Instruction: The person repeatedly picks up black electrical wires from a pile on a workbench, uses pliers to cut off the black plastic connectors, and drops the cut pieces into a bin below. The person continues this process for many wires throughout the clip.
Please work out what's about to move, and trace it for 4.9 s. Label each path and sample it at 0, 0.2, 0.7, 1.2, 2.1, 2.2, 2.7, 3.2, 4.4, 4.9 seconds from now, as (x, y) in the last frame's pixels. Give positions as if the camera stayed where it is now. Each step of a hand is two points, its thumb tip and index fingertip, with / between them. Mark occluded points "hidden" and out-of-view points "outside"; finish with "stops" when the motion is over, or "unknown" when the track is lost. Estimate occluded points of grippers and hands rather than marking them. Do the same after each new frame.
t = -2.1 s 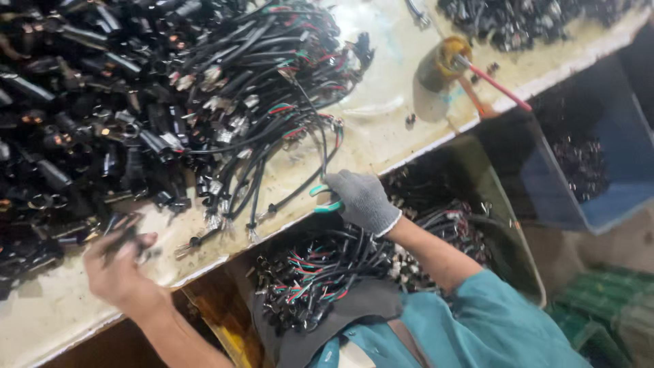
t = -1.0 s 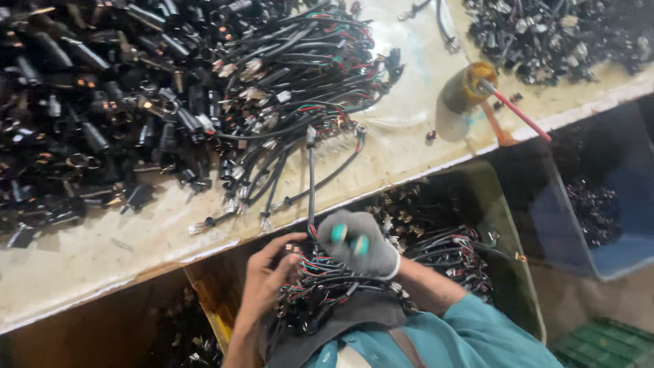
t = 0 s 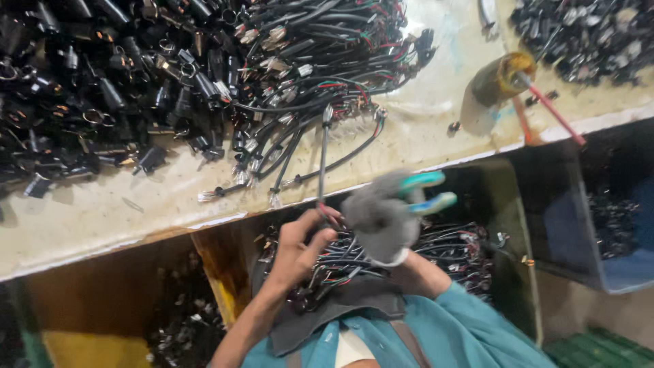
teal-handled pliers: (417, 194) (375, 177) (374, 95) (359, 162) (353, 196) (360, 208) (413, 207) (332, 125) (347, 205) (381, 162)
black wire with connector: (323, 166) (318, 167) (396, 257) hidden hidden hidden hidden hidden hidden hidden
black wire with connector: hidden hidden hidden (310, 112) (288, 166) (297, 166) (287, 180) (365, 239) hidden hidden
black lock barrel: hidden hidden hidden hidden (316, 216) (323, 215) (329, 232) hidden hidden hidden
black wire with connector: hidden hidden hidden hidden hidden hidden hidden hidden (277, 183) (285, 199)
black lock barrel: hidden hidden hidden hidden hidden hidden hidden hidden (315, 215) (316, 230)
left hand: (330, 232)/(328, 216) (331, 234)/(329, 216) (323, 254)/(337, 236) (251, 142)/(237, 125) (328, 221)/(323, 201) (331, 221)/(324, 201) (338, 239)/(338, 217) (321, 259)/(326, 222) (327, 214)/(330, 201) (331, 232)/(329, 212)
right hand: (363, 203)/(371, 203) (355, 196)/(362, 195) (357, 97)/(361, 80) (361, 160)/(364, 153) (333, 213)/(333, 206) (335, 207)/(332, 199) (385, 217)/(389, 208) (335, 121)/(329, 110) (331, 207)/(325, 204) (361, 185)/(368, 184)

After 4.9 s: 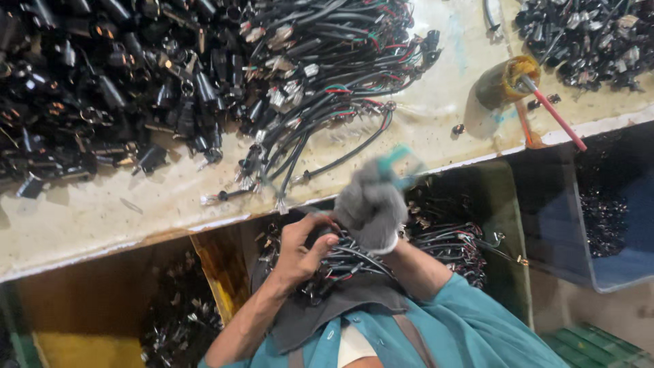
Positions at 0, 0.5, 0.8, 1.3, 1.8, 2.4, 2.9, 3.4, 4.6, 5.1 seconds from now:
teal-handled pliers: (390, 169) (336, 101) (353, 176) (385, 152) (353, 216) (351, 129) (345, 185) (359, 195) (323, 112) (345, 110)
black wire with connector: (291, 204) (359, 256) hidden hidden hidden hidden hidden hidden hidden hidden
black lock barrel: (321, 235) (303, 252) hidden hidden hidden hidden hidden hidden hidden hidden
black wire with connector: hidden hidden hidden (317, 148) (271, 205) (347, 219) hidden hidden hidden hidden
black lock barrel: hidden hidden hidden (273, 186) (319, 226) hidden hidden hidden hidden hidden
black wire with connector: hidden hidden hidden hidden hidden hidden (306, 144) (315, 159) (359, 207) hidden
left hand: (336, 237)/(334, 216) (310, 275)/(302, 259) (266, 134)/(254, 117) (290, 196)/(284, 175) (328, 227)/(328, 214) (317, 249)/(326, 219) (261, 105)/(253, 106) (315, 212)/(324, 204) (322, 223)/(325, 189) (210, 144)/(173, 111)
right hand: (371, 192)/(378, 191) (350, 93)/(346, 80) (365, 167)/(353, 150) (358, 171)/(361, 165) (335, 214)/(343, 211) (342, 119)/(341, 111) (351, 184)/(348, 174) (344, 195)/(340, 181) (306, 119)/(310, 110) (350, 108)/(355, 90)

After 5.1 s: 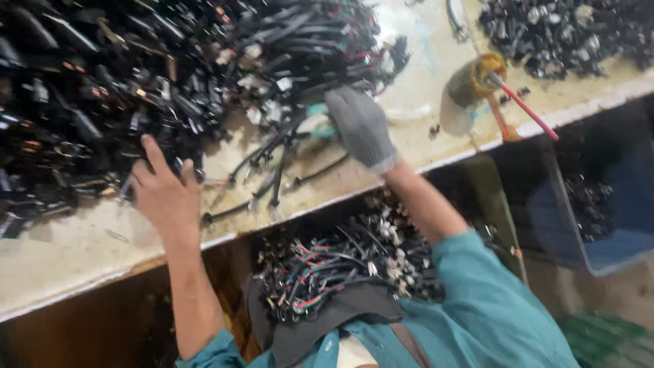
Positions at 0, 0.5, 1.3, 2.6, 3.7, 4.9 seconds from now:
teal-handled pliers: (320, 123) (343, 181) (345, 176) (359, 169) (334, 212) (329, 168)
black wire with connector: hidden (296, 146) (293, 142) (296, 205) hidden hidden
black lock barrel: hidden (172, 183) (216, 195) hidden hidden hidden
black wire with connector: hidden hidden (271, 158) (271, 158) (251, 188) (335, 240)
left hand: (190, 168)/(150, 139) (179, 188)/(161, 170) (240, 196)/(220, 182) (309, 252)/(325, 213) (315, 232)/(307, 217) (311, 252)/(331, 220)
right hand: (325, 120)/(328, 103) (346, 179)/(342, 161) (344, 172)/(348, 160) (332, 174)/(342, 171) (314, 214)/(316, 206) (312, 172)/(324, 171)

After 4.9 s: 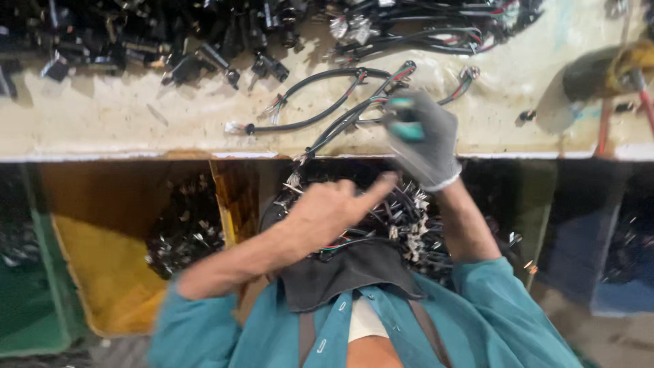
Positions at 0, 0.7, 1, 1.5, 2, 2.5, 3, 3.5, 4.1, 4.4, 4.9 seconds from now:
teal-handled pliers: (405, 119) (382, 144) (433, 138) (409, 166) (465, 151) (386, 73) (410, 136) (471, 137) (487, 180) (509, 127) (484, 121)
black wire with connector: (342, 125) (335, 121) (356, 162) (315, 168) (329, 185) (357, 221) hidden hidden hidden hidden hidden
black lock barrel: (271, 66) (279, 66) (338, 176) (354, 188) (360, 200) hidden hidden hidden hidden hidden hidden
black wire with connector: (353, 108) (353, 108) (353, 108) (353, 108) (353, 108) (333, 90) (362, 109) (403, 98) (301, 144) (333, 100) (333, 100)
black lock barrel: hidden hidden (218, 62) (218, 62) (218, 62) (218, 62) (206, 80) (356, 168) (352, 174) (356, 152) (370, 169)
left hand: (344, 201)/(377, 175) (283, 79)/(287, 52) (345, 177)/(359, 165) (362, 184)/(360, 174) (373, 201)/(376, 179) (296, 183)/(303, 176) (224, 96)/(205, 65) (352, 168)/(369, 165) (358, 172)/(369, 156) (363, 160)/(370, 138) (364, 177)/(369, 153)
right hand: (382, 116)/(398, 120) (389, 141)/(398, 137) (397, 151)/(392, 150) (375, 178)/(370, 171) (440, 163)/(440, 166) (396, 62)/(400, 61) (420, 134)/(427, 124) (436, 137)/(442, 111) (419, 160)/(427, 152) (502, 114)/(494, 83) (525, 125)/(487, 121)

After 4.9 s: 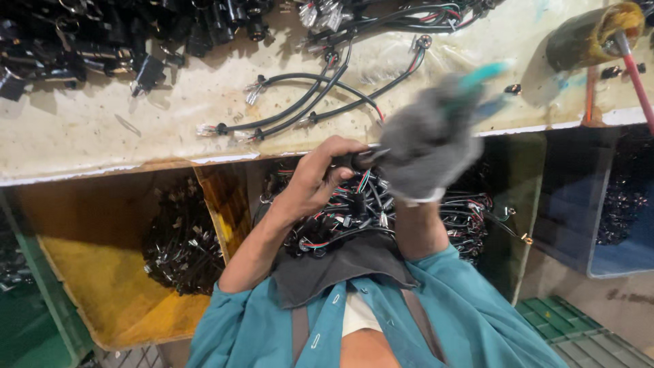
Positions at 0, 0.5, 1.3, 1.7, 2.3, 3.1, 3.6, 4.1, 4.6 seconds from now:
teal-handled pliers: (465, 102) (382, 132) (381, 93) (364, 107) (383, 127) (413, 158) (371, 193) (375, 178) (361, 72)
black wire with connector: (315, 102) (315, 102) (315, 102) (315, 102) (315, 102) (315, 102) (315, 102) (315, 102) (288, 79)
black lock barrel: (354, 160) (318, 150) (447, 117) (553, 81) (453, 115) (334, 156) (339, 170) (342, 168) (321, 149)
left hand: (349, 169)/(351, 144) (330, 155)/(325, 131) (467, 135)/(468, 97) (372, 74)/(373, 32) (551, 102)/(586, 90) (347, 158)/(351, 134) (344, 182)/(345, 146) (349, 173)/(349, 139) (320, 152)/(325, 140)
right hand: (507, 102)/(468, 102) (407, 105)/(409, 85) (390, 96)/(397, 85) (372, 101)/(373, 84) (511, 117)/(540, 100) (383, 154)/(386, 144) (346, 167)/(352, 155) (355, 156)/(356, 152) (361, 73)/(366, 62)

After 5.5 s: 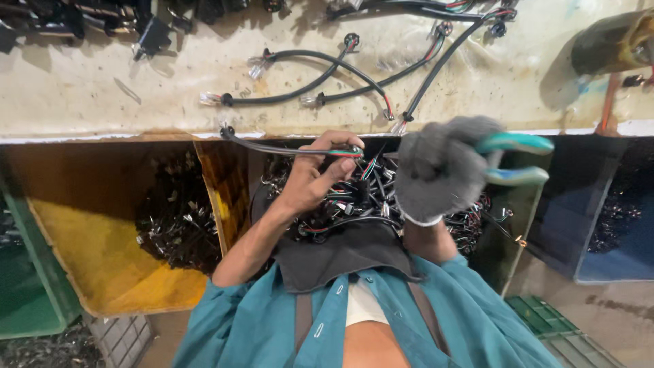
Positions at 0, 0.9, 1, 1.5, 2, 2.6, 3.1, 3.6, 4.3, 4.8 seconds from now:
teal-handled pliers: (499, 158) (413, 123) (441, 129) (419, 134) (473, 66) (412, 97) (391, 147) (459, 122) (357, 86) (378, 104)
black wire with connector: (286, 151) (367, 201) (367, 201) (367, 201) (367, 201) (367, 201) (367, 201) (367, 201) (367, 201) hidden
black wire with connector: (441, 61) (441, 61) (441, 61) (487, 63) (434, 49) (354, 91) (299, 111) (296, 148) hidden hidden
black lock barrel: hidden hidden hidden (332, 123) (321, 146) (344, 148) (344, 154) (344, 171) hidden hidden
black wire with connector: (335, 61) (335, 61) (335, 61) (335, 61) (335, 61) (335, 61) (335, 61) (335, 61) (305, 31) (318, 62)
left hand: (352, 164)/(357, 146) (256, 17)/outside (241, 7)/outside (337, 135)/(322, 109) (340, 155)/(338, 138) (355, 160)/(365, 136) (356, 160)/(353, 137) (353, 181)/(356, 158) (303, 201)/(329, 176) (258, 27)/outside
right hand: (427, 146)/(430, 141) (413, 124)/(425, 105) (426, 121)/(439, 104) (418, 122)/(429, 106) (477, 54)/(482, 40) (415, 92)/(423, 78) (372, 152)/(374, 146) (420, 130)/(427, 131) (365, 86)/(365, 70) (376, 105)/(383, 91)

